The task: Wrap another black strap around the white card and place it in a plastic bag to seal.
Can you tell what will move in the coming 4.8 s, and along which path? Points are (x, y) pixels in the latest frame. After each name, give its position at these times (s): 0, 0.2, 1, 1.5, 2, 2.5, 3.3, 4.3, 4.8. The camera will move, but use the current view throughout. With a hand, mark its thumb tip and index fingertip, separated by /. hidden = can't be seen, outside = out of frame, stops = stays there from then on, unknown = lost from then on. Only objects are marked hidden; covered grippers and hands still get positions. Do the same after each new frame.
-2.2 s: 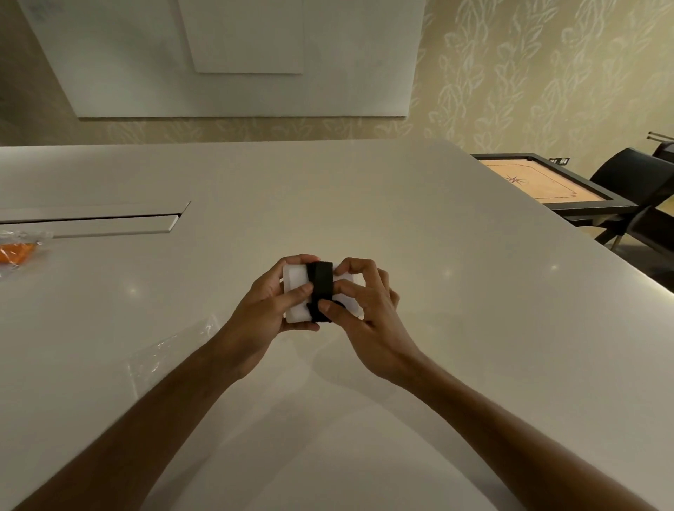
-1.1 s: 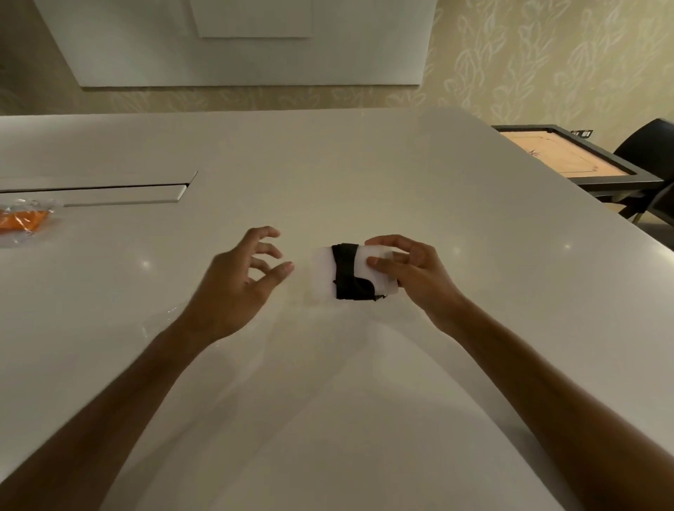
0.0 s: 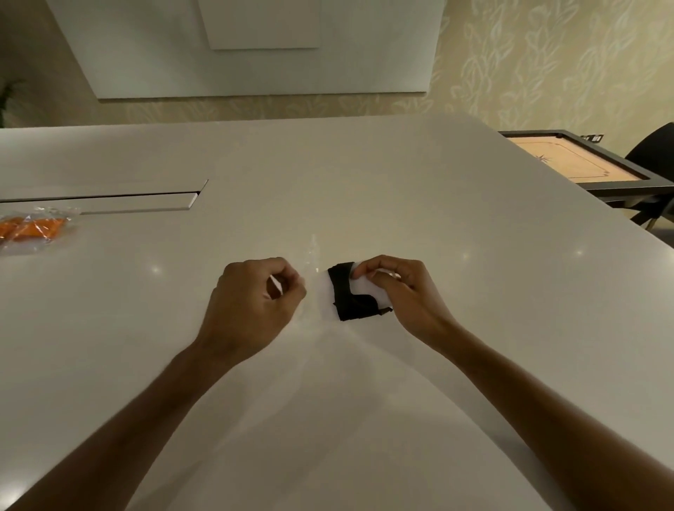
white card wrapped with black strap: (353, 292) (357, 301) (369, 300) (388, 249) (364, 282) (355, 293) (352, 301) (315, 290) (310, 307)
clear plastic bag: (300, 269) (324, 267) (342, 274) (318, 277) (318, 288) (326, 300) (340, 308) (318, 280) (312, 300)
left hand: (304, 277)/(299, 291) (343, 274)/(334, 286) (367, 323)/(353, 235) (344, 312)/(322, 244) (351, 323)/(325, 251) (362, 336)/(335, 262) (371, 332)/(335, 270) (359, 325)/(324, 244) (307, 261)/(312, 267)
right hand: (377, 272)/(353, 280) (356, 264)/(347, 283) (366, 276)/(363, 283) (409, 247)/(393, 238) (382, 271)/(365, 267) (367, 278)/(372, 252) (352, 289)/(361, 262) (340, 298)/(336, 305) (354, 276)/(350, 280)

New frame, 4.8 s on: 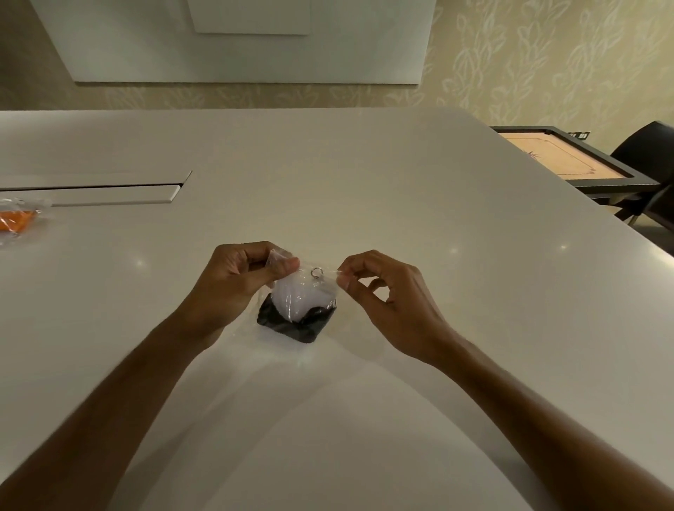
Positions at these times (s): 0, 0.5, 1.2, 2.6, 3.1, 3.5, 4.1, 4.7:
white card wrapped with black strap: (298, 311) (306, 312) (310, 308) (314, 320) (316, 322) (313, 319) (320, 315) (323, 316)
clear plastic bag: (299, 308) (306, 310) (310, 308) (315, 318) (318, 320) (314, 317) (320, 313) (324, 314)
left hand: (295, 262)/(300, 268) (281, 259)/(292, 257) (279, 256)/(288, 254) (284, 271)/(283, 274) (300, 295)/(308, 282) (295, 285)/(289, 277) (279, 271)/(285, 271) (286, 272)/(291, 276)
right hand: (344, 277)/(341, 282) (347, 272)/(350, 259) (353, 269)/(351, 277) (347, 276)/(345, 282) (347, 276)/(345, 282) (346, 276)/(344, 283) (355, 270)/(354, 277) (357, 270)/(354, 276)

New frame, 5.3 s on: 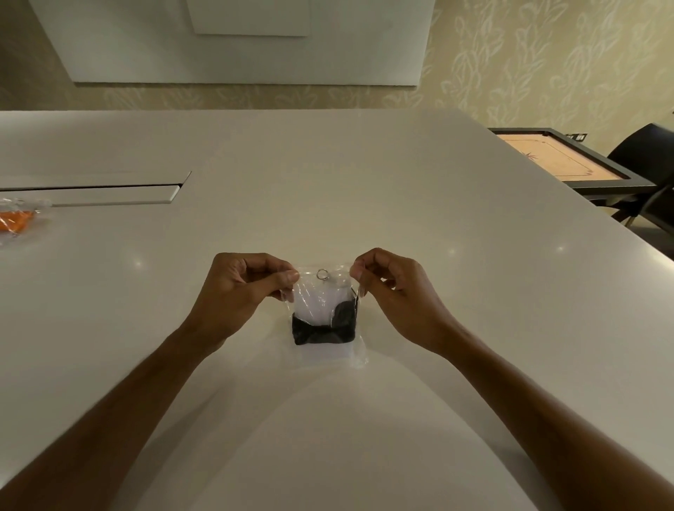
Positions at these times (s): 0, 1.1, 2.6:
white card wrapped with black strap: (324, 319) (110, 258) (38, 228)
clear plastic bag: (325, 317) (109, 259) (37, 229)
left hand: (290, 273)/(297, 274) (44, 280)/(38, 273) outside
right hand: (355, 268)/(352, 278) (114, 269)/(132, 233) (18, 243)/(47, 213)

